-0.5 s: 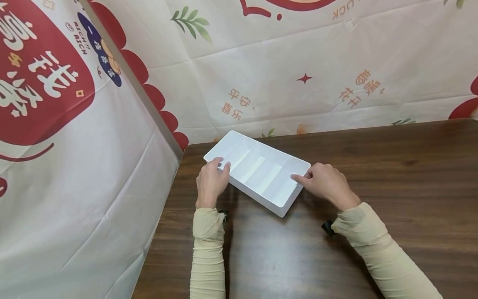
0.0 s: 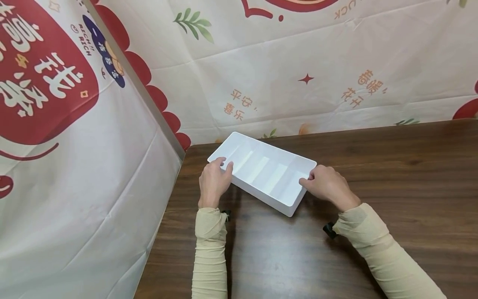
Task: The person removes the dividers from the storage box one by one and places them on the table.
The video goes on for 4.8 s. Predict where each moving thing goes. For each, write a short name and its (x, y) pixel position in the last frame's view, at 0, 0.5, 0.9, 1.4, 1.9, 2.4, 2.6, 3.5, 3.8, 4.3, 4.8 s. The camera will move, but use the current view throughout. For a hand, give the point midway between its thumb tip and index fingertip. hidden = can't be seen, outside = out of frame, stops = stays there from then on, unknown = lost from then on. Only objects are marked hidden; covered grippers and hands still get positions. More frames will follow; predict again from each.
white plastic storage box: (262, 173) (270, 172) (276, 173) (281, 175) (290, 175) (298, 174) stops
left hand: (236, 161) (237, 161) (237, 161) (236, 162) (238, 164) (243, 165) (245, 166) (250, 169) (250, 171) (250, 179) (249, 180)
right hand: (316, 185) (326, 180) (333, 179) (343, 177) (353, 173) (363, 170) (363, 168) (358, 162) (357, 160) stops

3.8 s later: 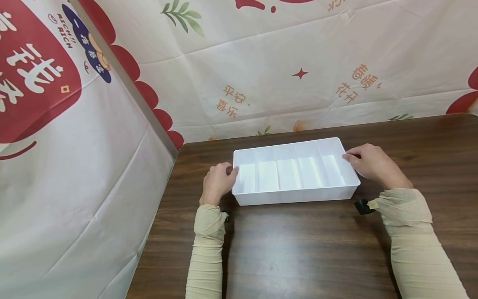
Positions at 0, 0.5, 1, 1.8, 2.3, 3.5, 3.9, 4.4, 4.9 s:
left hand: (244, 169) (243, 177) stops
right hand: (352, 157) (350, 155) (350, 154) (342, 155) (331, 159) (323, 163) (322, 163) (325, 165) (327, 164)

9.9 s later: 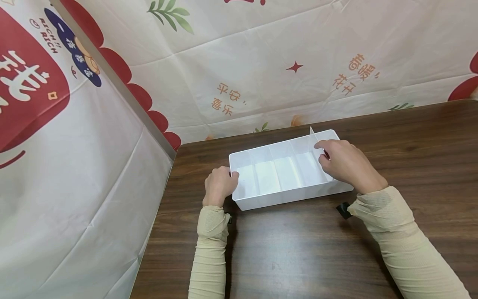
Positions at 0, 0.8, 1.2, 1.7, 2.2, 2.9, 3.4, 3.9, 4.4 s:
white plastic divider: (319, 154) (320, 153) (320, 152) (321, 151) (322, 151) (324, 149) (326, 148) (328, 147) (332, 144)
right hand: (327, 152) (327, 150) (328, 149) (329, 148) (330, 147) (332, 146) (334, 144) (335, 142) (341, 139)

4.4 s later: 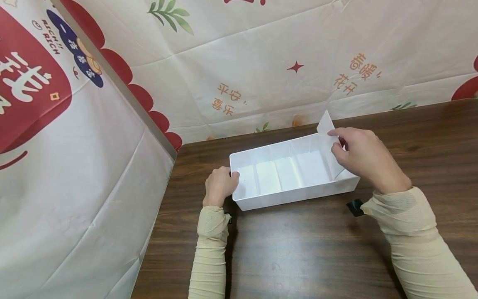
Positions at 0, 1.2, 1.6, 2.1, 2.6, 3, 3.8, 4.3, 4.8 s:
white plastic divider: (332, 145) (349, 133) (360, 130) (362, 129) (380, 127) (393, 129) (394, 133) (389, 137) (388, 139)
right hand: (342, 139) (363, 128) (375, 126) (377, 125) (395, 121) (408, 123) (407, 127) (401, 132) (399, 135)

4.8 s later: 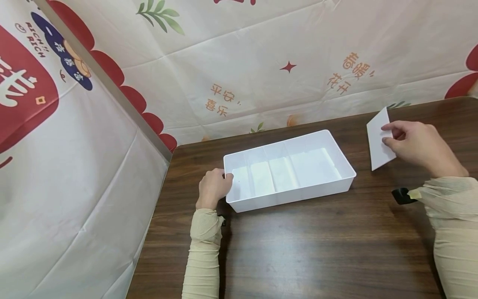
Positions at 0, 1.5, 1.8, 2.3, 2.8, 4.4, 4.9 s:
white plastic divider: (381, 139) (378, 145) (379, 145) (378, 147) (379, 150) stops
right hand: (392, 135) (390, 140) (391, 141) (392, 143) (395, 147) (397, 151) (396, 153)

